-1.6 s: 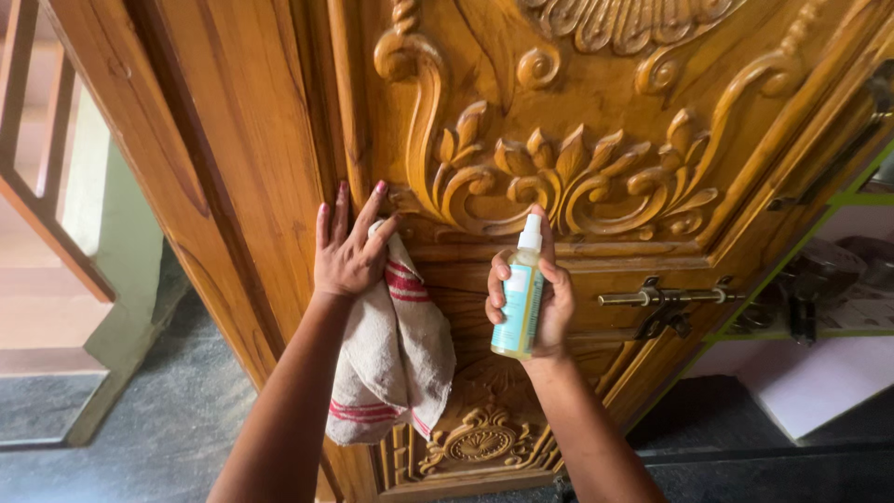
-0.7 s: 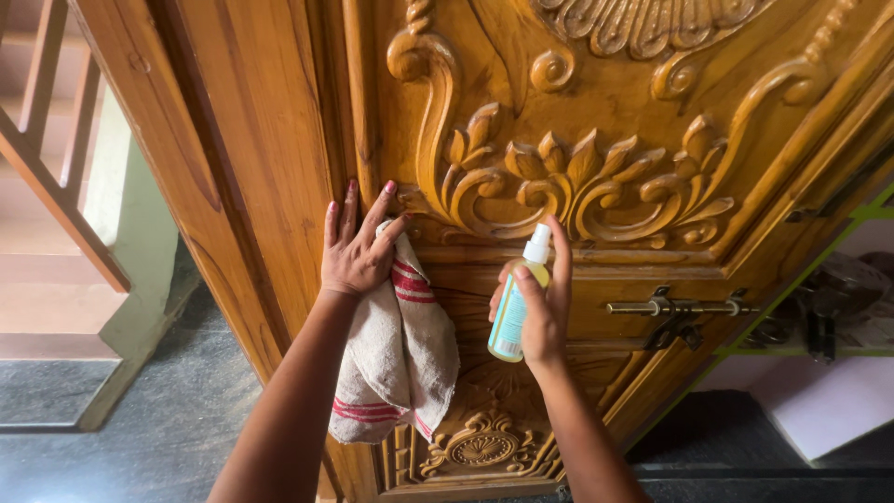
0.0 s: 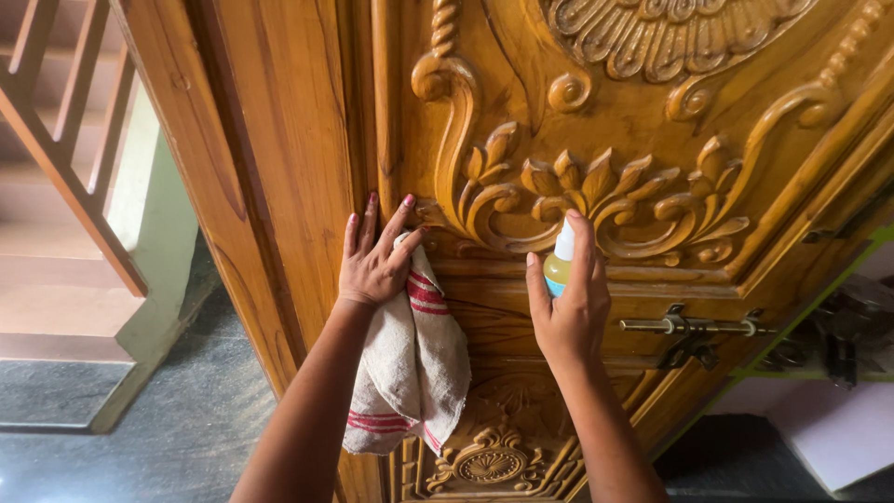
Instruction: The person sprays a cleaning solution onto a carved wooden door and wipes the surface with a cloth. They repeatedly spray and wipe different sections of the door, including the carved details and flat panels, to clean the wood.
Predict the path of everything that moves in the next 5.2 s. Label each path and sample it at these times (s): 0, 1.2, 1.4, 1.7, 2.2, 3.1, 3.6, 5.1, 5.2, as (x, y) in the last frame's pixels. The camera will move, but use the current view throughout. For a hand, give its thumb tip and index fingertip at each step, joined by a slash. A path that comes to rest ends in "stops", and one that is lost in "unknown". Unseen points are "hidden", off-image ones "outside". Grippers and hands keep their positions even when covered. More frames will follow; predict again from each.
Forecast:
white cloth with red stripes: (408, 355) (407, 355) (409, 355) (408, 348) (372, 299) (360, 291) (353, 290) (278, 306) (276, 308)
small spray bottle with blue label: (562, 265) (583, 263) (583, 279) (546, 295) (524, 274) (546, 226) (543, 231) (451, 276) (453, 279)
left hand: (407, 246)/(420, 226) (406, 246)/(420, 226) (408, 246)/(422, 226) (407, 248)/(421, 224) (347, 179)/(361, 167) (355, 171)/(347, 162) (353, 171)/(343, 158) (258, 181)/(247, 178) (263, 180)/(249, 175)
right hand: (532, 255)/(579, 212) (562, 248)/(600, 211) (566, 259)/(613, 210) (537, 278)/(587, 226) (498, 251)/(549, 208) (526, 199)/(575, 158) (527, 202)/(569, 165) (436, 252)/(463, 227) (440, 253)/(464, 227)

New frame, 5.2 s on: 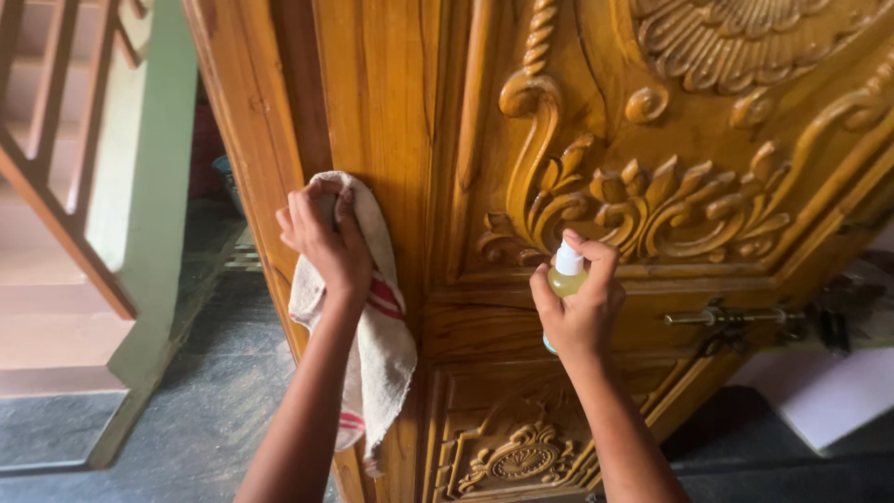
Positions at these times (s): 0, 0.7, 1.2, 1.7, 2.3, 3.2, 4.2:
white cloth with red stripes: (367, 324) (381, 313) (383, 314) (384, 312) (381, 311) (381, 318) (379, 318)
small spray bottle with blue label: (564, 285) (574, 328) (586, 326) (599, 324) (582, 305) (527, 279) (503, 335)
right hand: (543, 261)/(578, 236) (581, 293)/(590, 276) (644, 255)/(585, 304) (673, 254)/(607, 304) (644, 229)/(587, 285) (570, 199)/(524, 256) (530, 268)/(501, 310)

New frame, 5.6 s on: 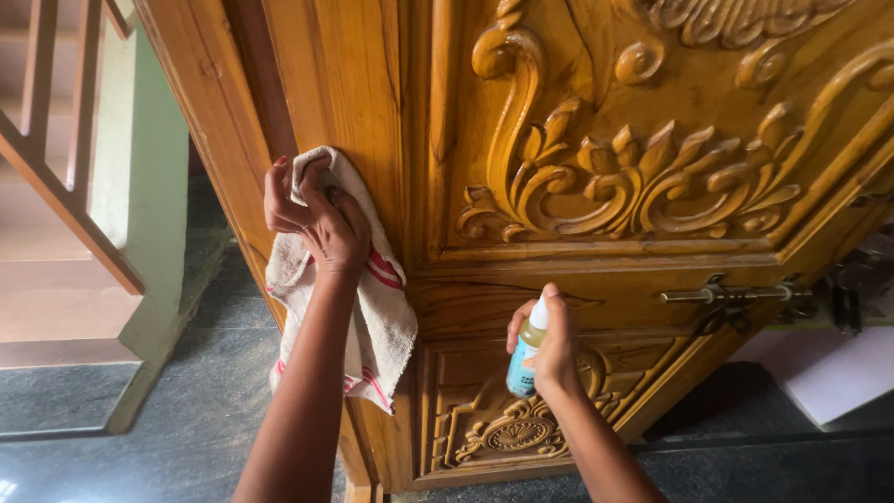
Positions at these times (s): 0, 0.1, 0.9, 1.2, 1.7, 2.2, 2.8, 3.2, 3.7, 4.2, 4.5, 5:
white cloth with red stripes: (360, 291) (363, 290) (384, 291) (385, 289) (386, 316) (381, 350) (339, 356) (341, 355) (333, 358) (336, 365) (353, 382) (338, 424)
small spray bottle with blue label: (528, 349) (534, 348) (562, 345) (542, 345) (538, 337) (508, 337) (454, 290) (432, 244) (385, 263) (397, 316) (418, 359) (413, 359)
left hand: (330, 196)/(320, 162) (332, 199)/(321, 160) (360, 213)/(330, 169) (379, 214)/(330, 176) (369, 249)/(332, 217) (380, 286)/(349, 261) (413, 335)/(421, 305) (408, 331)/(417, 305) (410, 331)/(418, 307) (409, 338)/(422, 315) (386, 343)/(401, 324) (348, 384)/(349, 349)
right hand: (556, 289)/(525, 322) (563, 287)/(532, 321) (574, 287)/(547, 328) (544, 290)/(525, 330) (537, 285)/(520, 327) (509, 277)/(489, 326) (475, 214)/(446, 267) (467, 163)/(429, 220) (402, 181)/(378, 242) (407, 244)/(388, 298) (418, 290)/(404, 338) (414, 292)/(400, 341)

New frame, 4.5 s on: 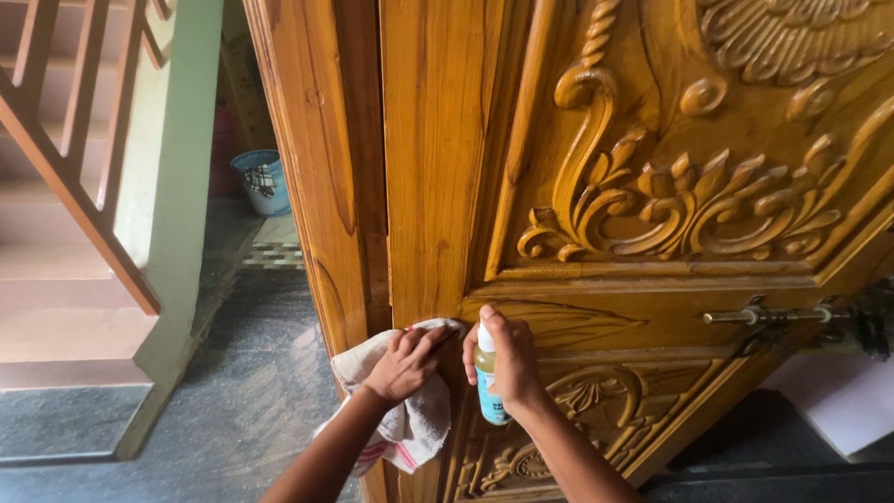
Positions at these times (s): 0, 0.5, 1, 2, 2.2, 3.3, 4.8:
white cloth with red stripes: (400, 402) (396, 443) (392, 408) (431, 336) (401, 373) (454, 230) (437, 292)
small spray bottle with blue label: (490, 374) (485, 375) (502, 386) (569, 421) (567, 408) (538, 314) (533, 317)
left hand: (430, 364)/(444, 344) (401, 403)/(407, 367) (369, 345)/(357, 335) (462, 261)/(460, 223) (449, 324)/(462, 291) (497, 94)/(481, 30) (437, 176)/(398, 141)
right hand: (490, 308)/(473, 354) (486, 310)/(468, 357) (527, 324)/(493, 369) (606, 353)/(560, 406) (610, 342)/(556, 390) (584, 250)/(526, 301) (577, 244)/(520, 305)

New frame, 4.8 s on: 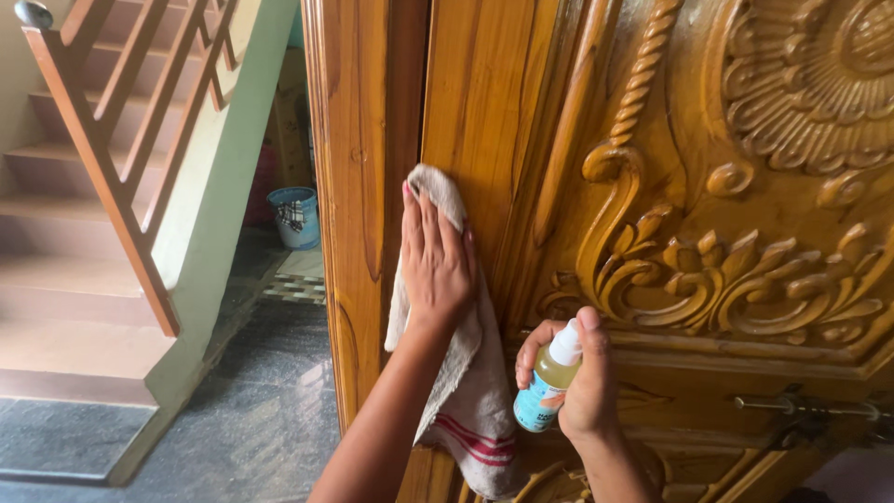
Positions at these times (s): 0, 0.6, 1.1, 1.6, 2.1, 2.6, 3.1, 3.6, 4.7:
white cloth with red stripes: (455, 342) (426, 398) (464, 362) (519, 295) (505, 344) (484, 413) (506, 347) (541, 296) (531, 363)
small spray bottle with blue label: (548, 380) (539, 401) (558, 422) (587, 391) (613, 370) (631, 386) (648, 391) (657, 392) (662, 414)
left hand: (466, 232)/(433, 197) (462, 329)/(447, 298) (511, 277)/(503, 244) (575, 178)/(554, 118) (549, 263)/(530, 215) (518, 356)/(494, 317) (533, 265)/(530, 217) (569, 188)/(577, 132) (590, 295)/(559, 252)
right hand: (595, 313)/(536, 366) (579, 334)/(527, 385) (598, 358)/(544, 408) (630, 329)/(572, 379) (674, 309)/(608, 356) (684, 324)/(625, 371) (698, 329)/(638, 379) (711, 334)/(647, 380) (708, 351)/(650, 397)

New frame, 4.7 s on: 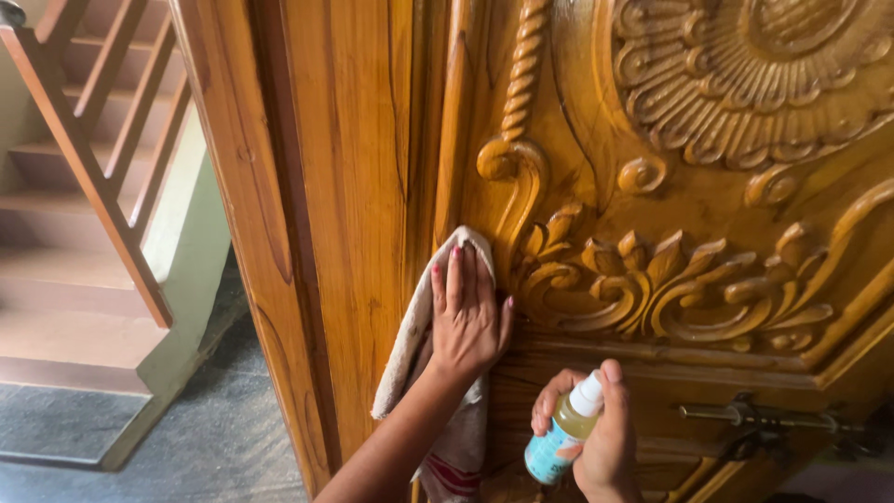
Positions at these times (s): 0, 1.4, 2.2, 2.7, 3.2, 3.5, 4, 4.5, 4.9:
white cloth with red stripes: (440, 370) (456, 327) (450, 321) (452, 346) (446, 358) (452, 341) (456, 349) (435, 378) (427, 395)
small spray bottle with blue label: (563, 432) (566, 433) (572, 436) (587, 440) (619, 459) (626, 470) (599, 394) (579, 381) (578, 384)
left hand: (510, 298)/(475, 251) (548, 234)/(542, 168) (538, 224)/(540, 162) (541, 267)/(550, 210) (538, 287)/(536, 230) (544, 258)/(527, 192) (515, 259)/(509, 204) (497, 312)/(493, 260) (477, 327)/(488, 285)
right hand: (618, 363)/(555, 412) (621, 367)/(559, 418) (628, 373)/(564, 419) (648, 377)/(580, 422) (683, 392)/(614, 437) (692, 403)/(620, 450) (667, 334)/(598, 375) (600, 345)/(571, 313) (600, 343)/(573, 315)

